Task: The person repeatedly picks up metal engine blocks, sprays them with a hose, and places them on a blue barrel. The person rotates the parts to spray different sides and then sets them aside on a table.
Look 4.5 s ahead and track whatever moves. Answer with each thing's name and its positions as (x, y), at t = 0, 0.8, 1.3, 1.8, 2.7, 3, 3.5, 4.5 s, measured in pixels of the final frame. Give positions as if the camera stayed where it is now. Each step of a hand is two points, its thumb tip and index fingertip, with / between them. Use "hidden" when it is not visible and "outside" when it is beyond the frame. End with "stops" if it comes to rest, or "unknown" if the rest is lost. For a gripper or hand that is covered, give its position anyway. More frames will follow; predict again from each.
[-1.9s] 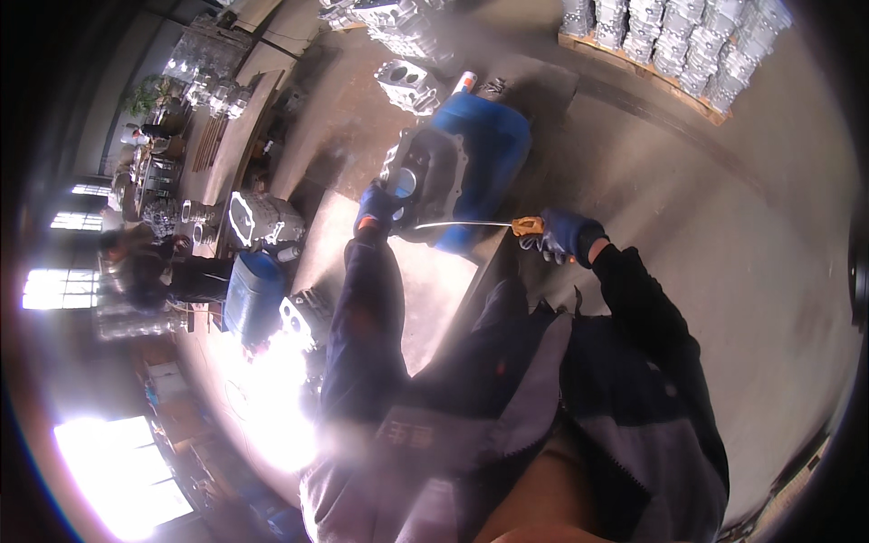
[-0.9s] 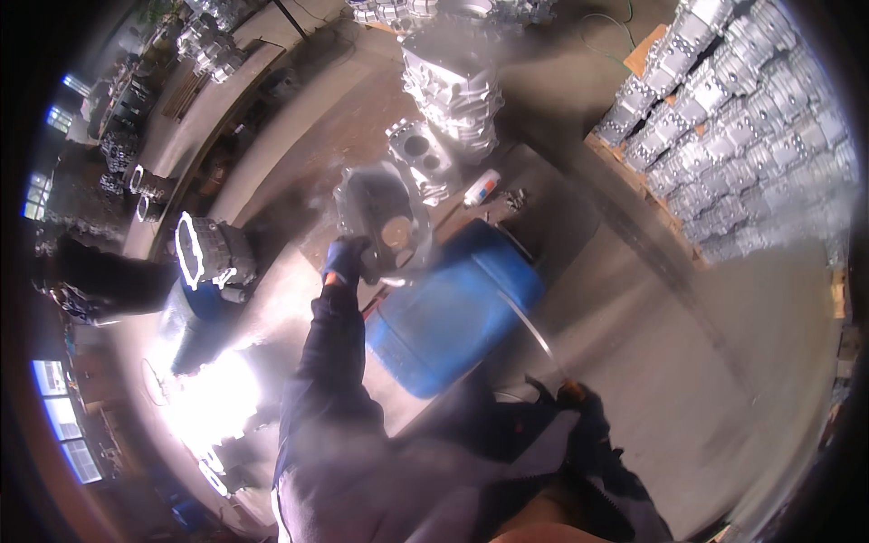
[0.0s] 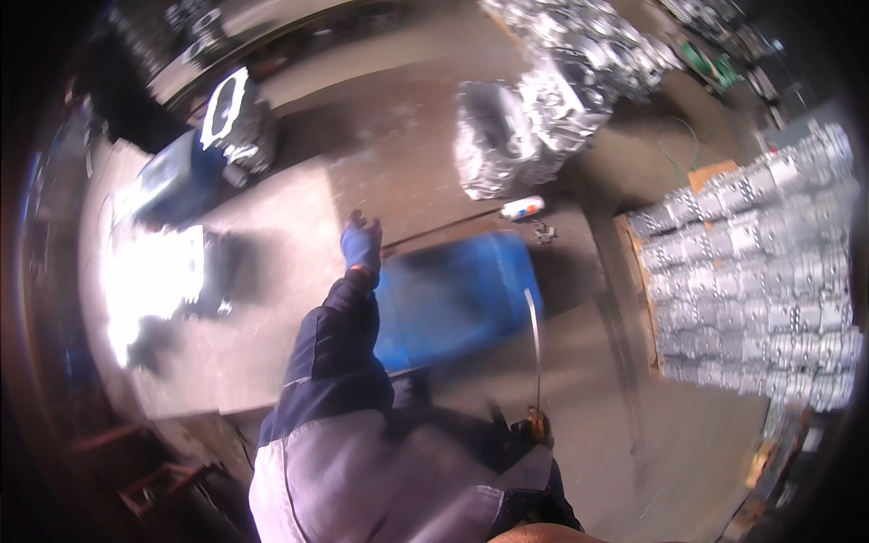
air blow gun with orange handle and long nozzle: (538, 419) (426, 416) (426, 433) (417, 431) (497, 502) (495, 508) (501, 405) (440, 443)
silver cast metal engine housing: (204, 270) (204, 270) (211, 258) (252, 328) (384, 331) (462, 316) (450, 304) (450, 304)
left hand: (371, 222)/(357, 213) (234, 331)/(224, 318) (230, 267)/(215, 259) (245, 303)/(251, 311) (396, 328)/(406, 313) (472, 319)/(481, 306) (350, 294)/(354, 280) (365, 262)/(377, 246)
right hand: (514, 422)/(523, 417) (418, 421)/(413, 407) (406, 428)/(416, 418) (400, 419)/(408, 409) (492, 502)/(495, 487) (486, 506)/(492, 494) (481, 410)/(504, 404) (436, 453)/(451, 446)

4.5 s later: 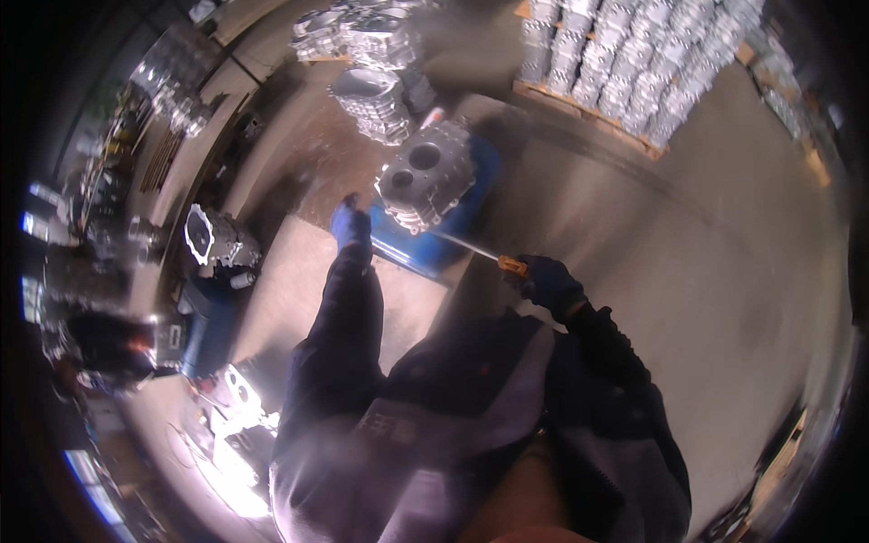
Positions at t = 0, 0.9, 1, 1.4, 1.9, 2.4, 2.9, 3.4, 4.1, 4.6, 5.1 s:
air blow gun with orange handle and long nozzle: (511, 265) (524, 276) (522, 279) (539, 281) (526, 280) (527, 282) (520, 270) (524, 293) (504, 286) (502, 286) (513, 271)
silver cast metal engine housing: (425, 176) (427, 179) (422, 186) (419, 192) (420, 192) (417, 199) (407, 201) stops
left hand: (357, 211)/(357, 198) (425, 187)/(422, 168) (411, 191)/(413, 174) (416, 204)/(421, 176) (430, 197)/(432, 192) (430, 186)/(431, 184) (420, 174)/(424, 173) (414, 200)/(408, 204) (413, 217)/(402, 200) (407, 215)/(397, 199) (419, 214)/(408, 197)
right hand: (516, 273)/(522, 262) (508, 282)/(514, 282) (513, 281)/(514, 286) (517, 282)/(517, 290) (518, 282)/(514, 283) (519, 279)/(514, 284) (512, 270)/(505, 287) (519, 298)/(516, 299) (497, 290)/(492, 293) (499, 287)/(495, 298) (498, 275)/(494, 279)

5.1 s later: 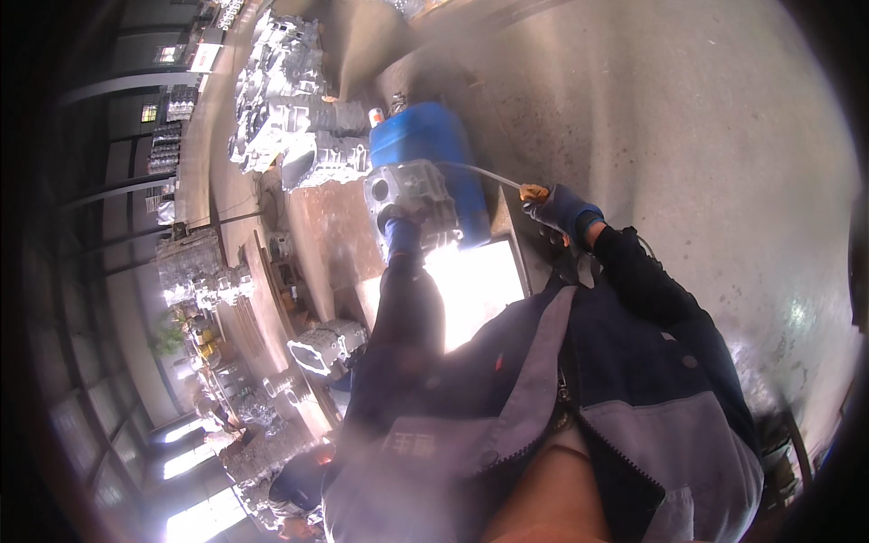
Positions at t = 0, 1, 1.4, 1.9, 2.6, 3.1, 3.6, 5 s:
air blow gun with orange handle and long nozzle: (532, 193) (518, 186) (513, 186) (515, 183) (518, 171) (520, 163) (555, 188) (543, 182)
silver cast metal engine housing: (411, 208) (412, 208) (412, 208) (414, 207) (427, 205) (402, 208) (412, 180) (414, 182)
left hand: (427, 211)/(408, 205) (428, 212)/(407, 206) (429, 213)/(406, 204) (436, 209)/(407, 203) (437, 153)/(420, 145) (404, 191)/(395, 187) (439, 156)/(441, 148) (446, 180)/(443, 174)
right hand: (520, 211)/(524, 213) (514, 197)/(528, 205) (506, 197)/(522, 209) (510, 195)/(526, 206) (503, 179)/(506, 173) (513, 182)/(509, 170) (553, 197)/(552, 192) (532, 194)/(539, 199)

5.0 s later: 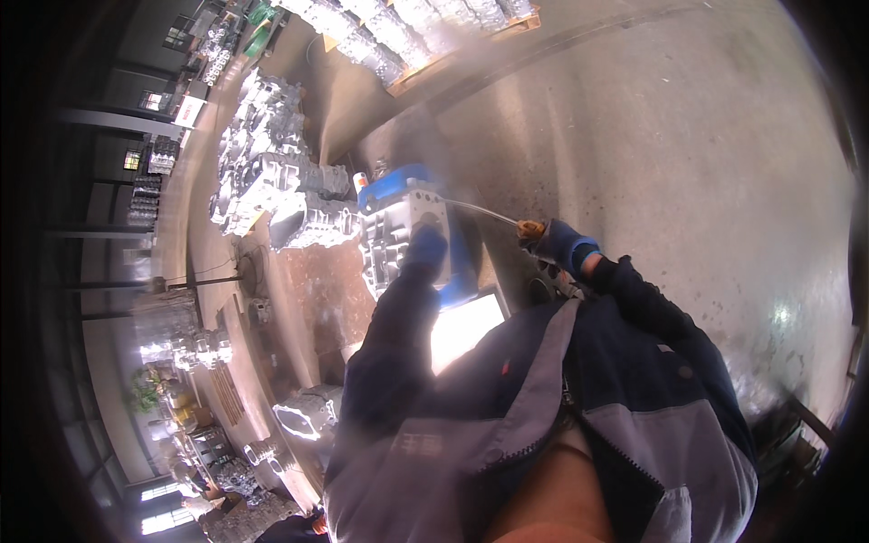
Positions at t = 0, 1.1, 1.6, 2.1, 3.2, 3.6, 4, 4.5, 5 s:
air blow gun with orange handle and long nozzle: (530, 228) (525, 220) (524, 215) (533, 219) (537, 236) (520, 240) (507, 244) (487, 244) (507, 232)
silver cast metal engine housing: (403, 242) (404, 236) (403, 241) (391, 240) (401, 258) (400, 261) (395, 264) (389, 274) (390, 274)
left hand: (434, 238)/(430, 233) (436, 239)/(436, 228) (436, 219)/(437, 204) (414, 252)/(409, 244) (374, 272)/(376, 267) (374, 282)/(370, 275) (416, 285)/(375, 279) (384, 308)/(360, 295) (375, 301)/(356, 293)
right hand: (521, 240)/(527, 245) (514, 227)/(521, 241) (506, 235)/(519, 241) (523, 225)/(536, 240) (541, 249)/(533, 248) (522, 253)/(516, 253) (513, 257)/(520, 259) (488, 252)/(483, 246) (509, 247)/(520, 235)

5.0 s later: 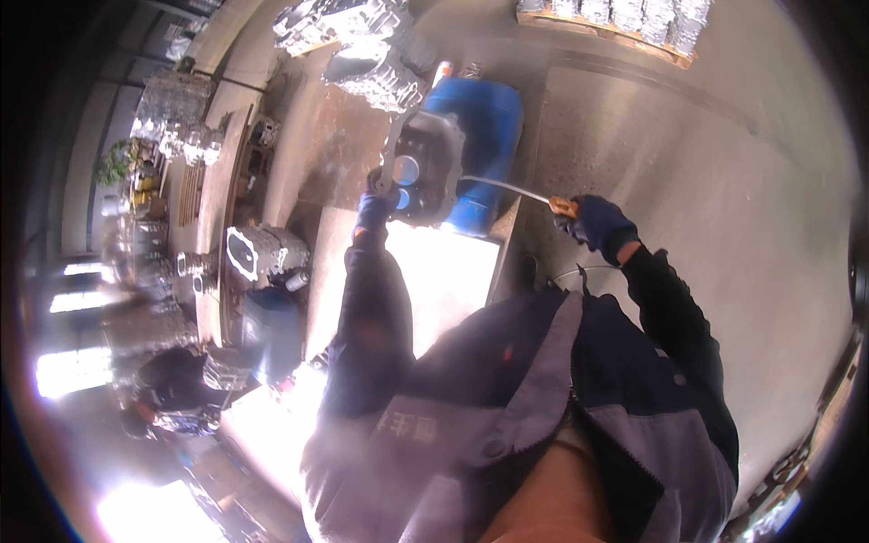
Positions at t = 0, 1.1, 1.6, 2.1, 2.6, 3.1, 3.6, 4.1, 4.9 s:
air blow gun with orange handle and long nozzle: (562, 206) (524, 209) (568, 171) (605, 176) (623, 140) (628, 123) (642, 132) (618, 134) (540, 226)
silver cast metal engine housing: (422, 167) (431, 166) (447, 169) (465, 178) (474, 172) (370, 100) (330, 58) (341, 55) (341, 55)
left hand: (392, 182)/(379, 164) (396, 171)/(397, 164) (429, 159)/(436, 162) (409, 180)/(418, 173) (444, 187)/(443, 171) (357, 98)/(353, 78) (345, 33)/(333, 41) (367, 111)/(355, 117) (381, 370)/(366, 375)
right hand: (556, 221)/(569, 217) (520, 220)/(531, 221) (565, 180)/(561, 184) (606, 181)/(596, 182) (633, 155)/(622, 155) (621, 128)/(616, 131) (621, 132)/(619, 136) (604, 140)/(600, 139) (535, 222)/(531, 234)

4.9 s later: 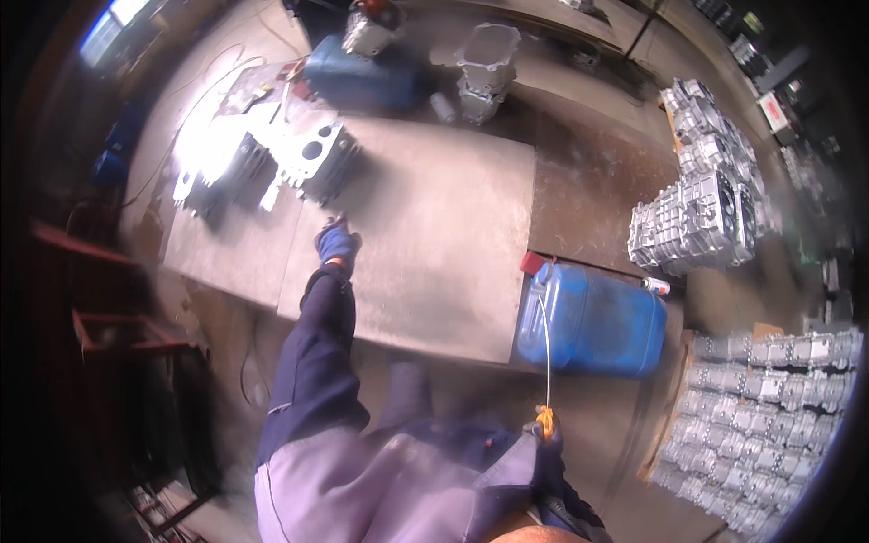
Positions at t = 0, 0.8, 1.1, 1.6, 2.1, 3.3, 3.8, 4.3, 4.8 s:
air blow gun with orange handle and long nozzle: (546, 419) (517, 408) (517, 402) (537, 425) (567, 488) (617, 413) (590, 455) (614, 441) (587, 424)
silver cast metal engine housing: (320, 160) (332, 189) (349, 252) (404, 268) (602, 337) (618, 345) stops
left hand: (353, 236)/(341, 214) (342, 196)/(333, 197) (357, 230)/(360, 238) (407, 271)/(414, 262) (615, 327)/(613, 320) (376, 317)/(375, 306) (410, 295)/(407, 300) (420, 303)/(418, 305) (418, 301)/(414, 305)
right hand: (550, 416)/(537, 410) (520, 383)/(527, 383) (526, 368)/(530, 368) (535, 416)/(536, 411) (568, 487)/(565, 476) (605, 412)/(607, 418) (581, 455)/(581, 460) (604, 437)/(604, 445) (580, 425)/(578, 432)

